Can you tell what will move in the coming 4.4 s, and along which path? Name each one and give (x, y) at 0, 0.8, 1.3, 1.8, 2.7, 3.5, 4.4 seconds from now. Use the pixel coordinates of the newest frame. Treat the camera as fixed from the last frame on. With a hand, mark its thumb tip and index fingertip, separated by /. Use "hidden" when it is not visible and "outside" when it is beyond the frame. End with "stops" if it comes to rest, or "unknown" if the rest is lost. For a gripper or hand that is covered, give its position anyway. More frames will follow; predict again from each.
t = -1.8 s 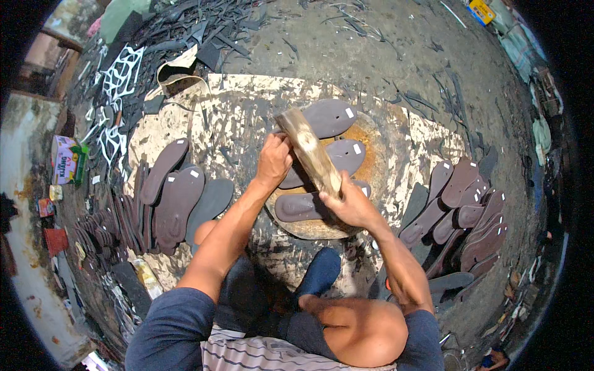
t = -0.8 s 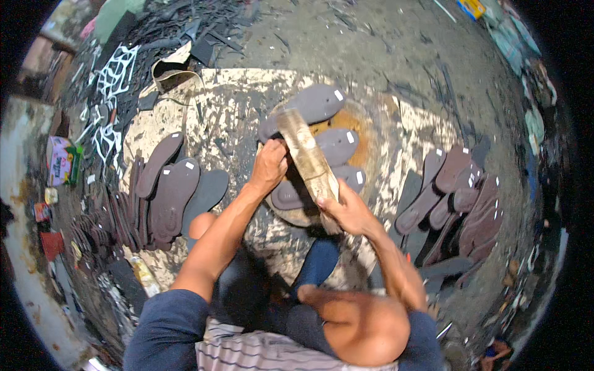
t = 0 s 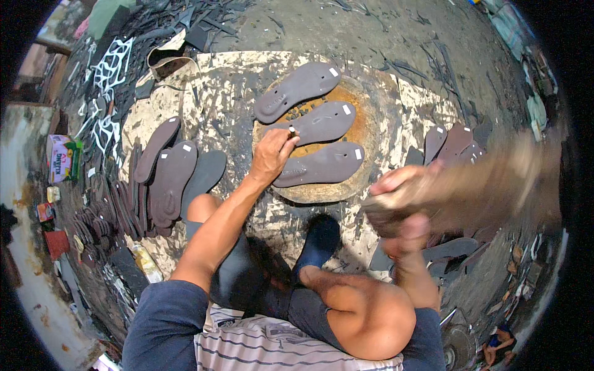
wooden club mallet: (469, 190) (390, 134) (330, 189) (452, 186) (373, 156) (376, 161) (379, 148)
metal hole punch: (292, 133) (283, 144) (270, 146) (290, 164) hidden (339, 167) (353, 170)
brown sandal sole: (297, 90) (297, 90) (297, 90) (297, 90) (297, 90) (483, 173) hidden
brown sandal sole: (314, 125) (314, 125) (313, 127) (302, 117) (302, 117) (463, 154) hidden
brown sandal sole: (318, 165) (318, 165) (318, 165) (318, 165) (321, 156) (450, 140) (473, 169)
left hand: (293, 141)/(290, 135) (290, 155)/(288, 150) (286, 151)/(286, 149) (294, 176)/(291, 170) (302, 170)/(313, 145) (439, 171)/(436, 122) (160, 164)/(147, 146)
right hand: (383, 198)/(383, 166) (389, 193)/(380, 175) (335, 213)/(333, 200) (384, 228)/(381, 202) (355, 185)/(366, 168) (356, 162)/(362, 153) (372, 163)/(367, 166)

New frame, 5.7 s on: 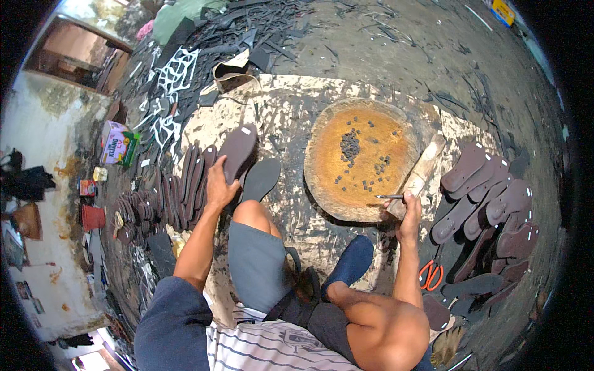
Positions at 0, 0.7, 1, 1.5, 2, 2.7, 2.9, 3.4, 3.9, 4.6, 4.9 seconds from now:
wooden club mallet: (418, 176) (417, 177) (421, 181) (406, 177) (430, 202) (427, 199) (470, 176) (398, 214) (419, 208) (411, 176) (399, 183)
metal hole punch: (390, 197) (385, 197) (390, 203) (384, 188) (377, 172) (381, 175) (382, 179) (378, 180) (380, 139) (385, 149) (363, 116)
brown sandal sole: (234, 154) (361, 117) (367, 154) (359, 193) stops
brown sandal sole: (238, 158) (366, 123) (372, 160) (368, 157) stops
brown sandal sole: (240, 161) (368, 128) (354, 123) stops
left hand: (237, 182)/(224, 156) (339, 142)/(349, 115) (348, 179)/(356, 156) (377, 213)/(375, 205) (383, 176)/(380, 174) (385, 184)/(382, 180) (383, 189)/(381, 183) (382, 183)/(381, 177) (384, 142)/(382, 144) (385, 154)/(383, 149) (362, 110)/(363, 118)
right hand: (410, 192)/(403, 196) (405, 194)/(403, 187) (409, 198)/(409, 190) (392, 206)/(405, 198) (416, 221)/(419, 214) (416, 222)/(419, 212) (447, 223)/(450, 206) (395, 241)/(396, 228) (414, 232)/(408, 226) (409, 203)/(405, 193) (398, 207)/(396, 198)

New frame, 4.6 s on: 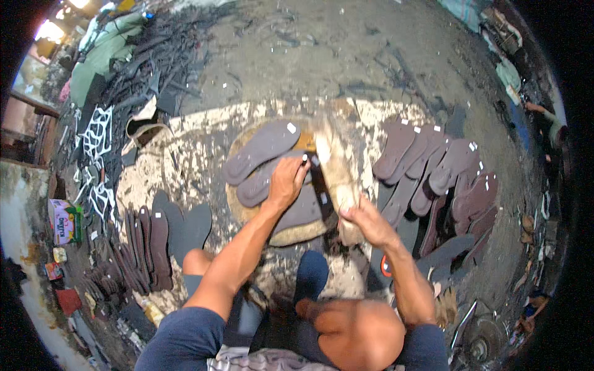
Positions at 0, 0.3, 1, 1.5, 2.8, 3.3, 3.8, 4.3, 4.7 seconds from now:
wooden club mallet: (338, 181) (329, 189) (436, 90) (443, 190) (310, 101) (294, 159) (303, 113) (296, 166) (316, 146)
metal hole punch: (304, 160) (273, 135) (272, 127) (288, 127) (237, 141) (236, 141) (244, 149) (243, 144) (255, 159)
left hand: (306, 166)/(303, 161) (271, 129)/(275, 136) (275, 125)/(277, 128) (286, 134)/(284, 130) (243, 142)/(243, 144) (236, 139)/(239, 142) (251, 151)/(250, 151) (244, 145)/(245, 147) (259, 163)/(260, 164)
right hand: (342, 209)/(337, 198) (335, 213)/(332, 203) (415, 142)/(398, 120) (339, 177)/(356, 146) (321, 152)/(319, 139) (302, 178)/(301, 171) (316, 159)/(310, 147) (302, 185)/(300, 179) (328, 172)/(320, 176)

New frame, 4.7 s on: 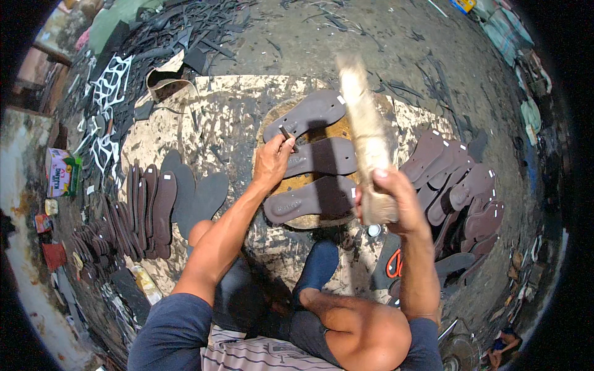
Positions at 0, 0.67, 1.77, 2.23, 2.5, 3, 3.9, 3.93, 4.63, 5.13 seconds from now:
wooden club mallet: (368, 137) (335, 179) (332, 189) (390, 170) (314, 206) (331, 223) (337, 202) (338, 201) (373, 175) (369, 174)
metal hole punch: (286, 135) (269, 135) (271, 166) (272, 180) (277, 185) (287, 195) hidden hidden (339, 202) (339, 198)
brown sandal sole: (310, 199) (310, 199) (310, 199) (310, 199) (310, 199) (310, 199) (310, 199) (310, 199) (308, 116) (476, 196)
brown sandal sole: (316, 158) (316, 158) (316, 158) (316, 158) (316, 158) (319, 164) (307, 142) (307, 142) (315, 124) (494, 231)
brown sandal sole: (305, 115) (305, 115) (305, 115) (305, 115) (305, 115) (305, 115) (305, 115) (305, 115) (322, 132) (500, 250)
left hand: (290, 140)/(289, 141) (280, 136)/(282, 138) (274, 167)/(277, 171) (278, 188)/(276, 186) (292, 196)/(291, 187) (292, 201)/(290, 198) (305, 220)/(303, 214) (316, 237)/(314, 228) (288, 146)/(293, 109) (385, 168)/(384, 117)
right hand: (379, 166)/(362, 168) (342, 202)/(337, 199) (337, 215)/(333, 208) (385, 229)/(377, 201) (328, 247)/(331, 224) (337, 246)/(332, 236) (329, 240)/(336, 224) (327, 238)/(338, 220) (356, 195)/(363, 183) (356, 193)/(361, 184)

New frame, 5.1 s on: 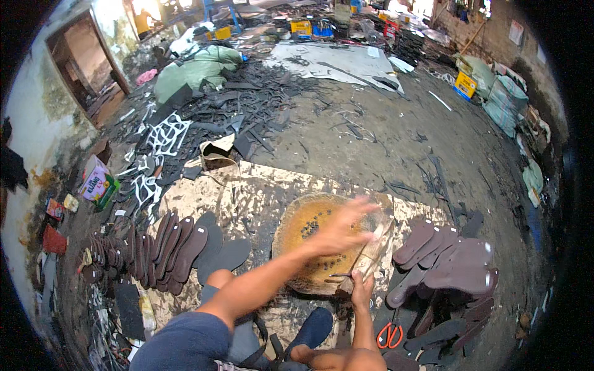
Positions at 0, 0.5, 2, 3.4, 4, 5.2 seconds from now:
wooden club mallet: (368, 257) (369, 252) (363, 250) (354, 257) (370, 273) (352, 287)
metal hole punch: (341, 275) (346, 274) (337, 275) hidden (333, 251) (323, 231)
brown sandal sole: (459, 262) (452, 272) stops
brown sandal sole: (187, 253) (187, 253) (210, 239) (319, 211) stops
brown sandal sole: (176, 244) (185, 239) (206, 234) (316, 250) stops
brown sandal sole: hidden (176, 242) (205, 229) (319, 269) stops
left hand: (372, 241)/(374, 206) (191, 256)/(173, 243) (209, 253)/(196, 229) (330, 304)/(334, 289) (338, 254)/(338, 253) (325, 231)/(325, 234)
right hand: (355, 272)/(361, 266) (360, 268)/(364, 262) (351, 270)/(351, 267) (340, 286)/(356, 276) (358, 292)/(359, 288) (349, 307)/(348, 300)

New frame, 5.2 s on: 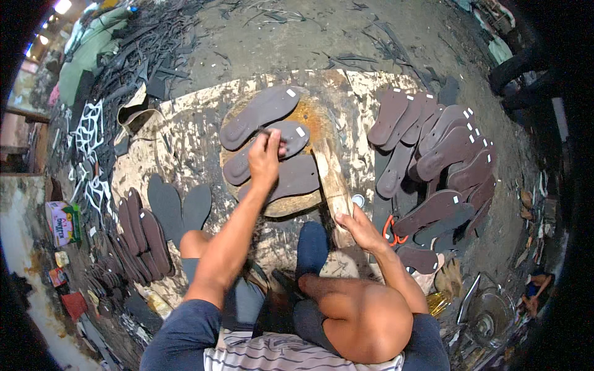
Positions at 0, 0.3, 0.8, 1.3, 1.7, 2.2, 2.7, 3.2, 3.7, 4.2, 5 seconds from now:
wooden club mallet: (333, 190) (347, 165) (319, 147) (328, 150) (434, 97) (312, 118) (314, 39) (284, 133) (323, 48) (290, 141) (284, 156)
metal hole punch: (273, 137) (283, 125) (278, 108) (273, 91) (279, 92) (218, 107) (227, 116) (210, 116) (237, 124) (219, 125) (249, 145)
left hand: (275, 136)/(278, 139) (289, 127)/(286, 130) (290, 141)/(291, 134) (278, 89)/(277, 97) (285, 97)/(282, 96) (220, 103)/(230, 108) (232, 116)/(232, 121) (220, 109)/(223, 111) (243, 127)/(241, 126) (214, 118)/(222, 121) (250, 162)/(245, 158)
right hand: (338, 216)/(335, 206) (355, 202)/(348, 193) (326, 178)/(323, 164) (337, 175)/(331, 176) (376, 122)/(377, 88) (320, 132)/(318, 138) (325, 84)/(317, 78) (294, 147)/(292, 146) (323, 100)/(317, 91) (302, 159)/(300, 157) (301, 193)/(298, 187)

